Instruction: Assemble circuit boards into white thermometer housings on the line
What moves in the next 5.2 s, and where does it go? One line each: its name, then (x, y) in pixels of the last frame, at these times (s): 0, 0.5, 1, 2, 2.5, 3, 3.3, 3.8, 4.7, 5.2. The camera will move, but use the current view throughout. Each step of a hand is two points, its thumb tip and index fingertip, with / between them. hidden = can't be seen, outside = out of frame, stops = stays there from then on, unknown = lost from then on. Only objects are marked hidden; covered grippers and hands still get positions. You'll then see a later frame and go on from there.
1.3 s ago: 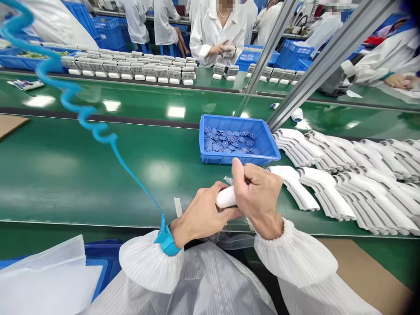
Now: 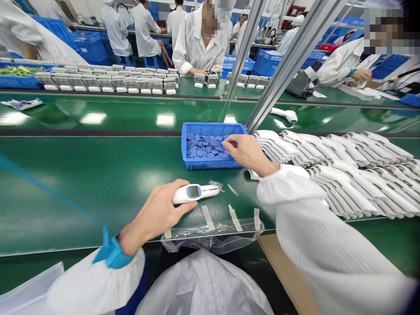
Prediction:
thermometer body with circuit board: (194, 192) (171, 181) (181, 186) (197, 180) (197, 179) (201, 193) (198, 207) (179, 204) (146, 164) (210, 107)
white housing shell: (187, 198) (173, 183) (182, 188) (201, 180) (201, 179) (203, 193) (199, 209) (179, 208) (118, 184) hidden
thermometer body with circuit board: (22, 104) (22, 104) (22, 104) (22, 104) (22, 104) (22, 104) (22, 104) (22, 104) (22, 104) (134, 99)
small blue oval cap: hidden hidden (213, 139) (213, 164) (215, 167) hidden hidden hidden hidden hidden
left hand: (194, 202)/(193, 192) (183, 175)/(177, 179) (190, 174)/(187, 182) (209, 180)/(207, 169) (207, 181)/(206, 169) (199, 185)/(195, 189) (187, 178)/(183, 198) (161, 170)/(166, 191) (118, 167)/(107, 185) (130, 104)/(125, 107)
right hand: (222, 146)/(223, 151) (216, 149)/(218, 144) (213, 141)/(209, 143) (213, 171)/(208, 158) (217, 171)/(210, 158) (214, 188)/(209, 185) (197, 210)/(194, 206) (179, 210)/(182, 215) (217, 185)/(213, 188) (221, 183)/(218, 183)

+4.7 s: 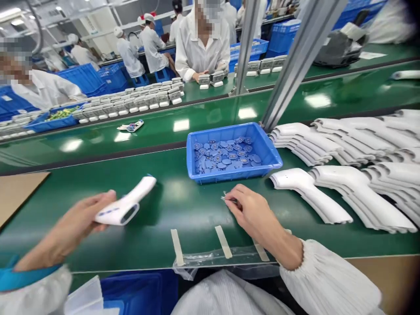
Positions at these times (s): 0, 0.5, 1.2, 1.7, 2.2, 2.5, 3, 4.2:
thermometer body with circuit board: (126, 205) (202, 119) stops
thermometer body with circuit board: (131, 127) (138, 120) (131, 127) (232, 208) (232, 224) (218, 218) (204, 208) (210, 211)
white housing shell: (306, 186) (306, 186) (306, 186) (306, 186) (306, 186) (306, 186) (306, 186) (219, 216)
clear protective film: hidden hidden hidden hidden hidden (230, 217) (235, 194) hidden
left hand: (123, 191)/(118, 207) (140, 121)/(135, 125) (133, 140)/(130, 145) (222, 239)/(214, 229) (233, 227)/(228, 225) (220, 221)/(220, 217) (199, 202)/(203, 202) (216, 219)/(216, 210)
right hand: (230, 200)/(227, 204) (236, 198)/(233, 197) (237, 211)/(232, 190) (237, 216)/(235, 236) (249, 217)/(241, 214) (237, 213)/(241, 229) (238, 200)/(242, 211) (215, 227)/(222, 203)

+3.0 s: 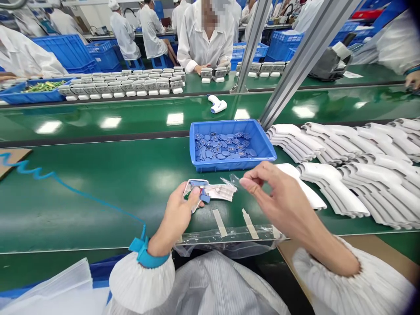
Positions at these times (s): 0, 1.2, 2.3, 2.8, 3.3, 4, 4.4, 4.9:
thermometer body with circuit board: (207, 191) (213, 193) (203, 208) (208, 207) (190, 194) (185, 175) (205, 175) (213, 192)
white housing shell: (295, 178) (216, 203) (208, 210) (216, 207) (188, 196) (188, 178) (203, 178) (210, 195)
small blue oval cap: hidden hidden hidden hidden hidden (215, 153) (217, 169) hidden
clear protective film: (235, 179) hidden hidden hidden (244, 189) stops
left hand: (202, 186)/(203, 188) (219, 199)/(217, 194) (221, 215)/(219, 203) (221, 216)/(220, 207) (192, 201)/(181, 199) (193, 177)/(187, 178) (212, 184)/(208, 169) (203, 183)/(199, 189)
right hand: (239, 183)/(242, 194) (216, 209)/(222, 188) (204, 181)/(218, 203) (211, 176)/(221, 202) (216, 147)/(214, 154) (214, 152)/(211, 152) (218, 173)/(205, 162) (223, 194)/(218, 190)

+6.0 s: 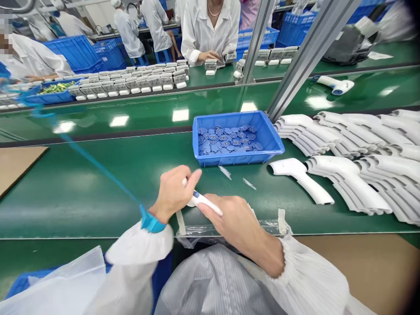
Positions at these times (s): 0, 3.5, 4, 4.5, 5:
thermometer body with circuit board: (201, 199) (260, 92) stops
white housing shell: (301, 174) (342, 199) (398, 171) hidden hidden
stack of white housing shells: hidden hidden hidden outside (313, 175)
left hand: (193, 174)/(185, 188) (291, 185)/(301, 183) (335, 163)/(344, 152) (195, 134)/(193, 132) (169, 141)/(169, 141)

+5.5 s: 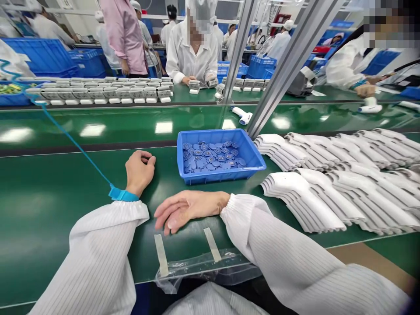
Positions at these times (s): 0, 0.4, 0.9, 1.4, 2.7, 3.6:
left hand: (153, 158)/(152, 157) (235, 165)/(241, 161) (228, 151)/(231, 148) (154, 141)/(152, 138) (160, 148)/(160, 149) (160, 148)/(160, 148)
right hand: (174, 233)/(156, 223) (181, 218)/(168, 217) (184, 214)/(168, 213) (177, 213)/(161, 210) (175, 205)/(163, 207) (174, 206)/(162, 207)

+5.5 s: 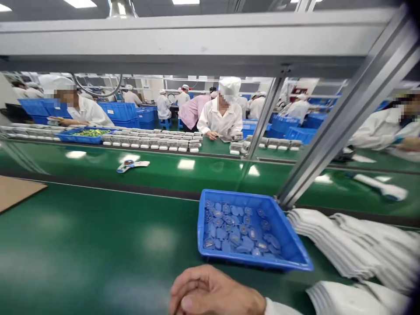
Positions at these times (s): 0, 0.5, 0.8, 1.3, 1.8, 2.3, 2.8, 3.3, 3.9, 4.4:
thermometer body with circuit board: (132, 164) (132, 164) (159, 164) (189, 298) outside outside outside outside outside outside

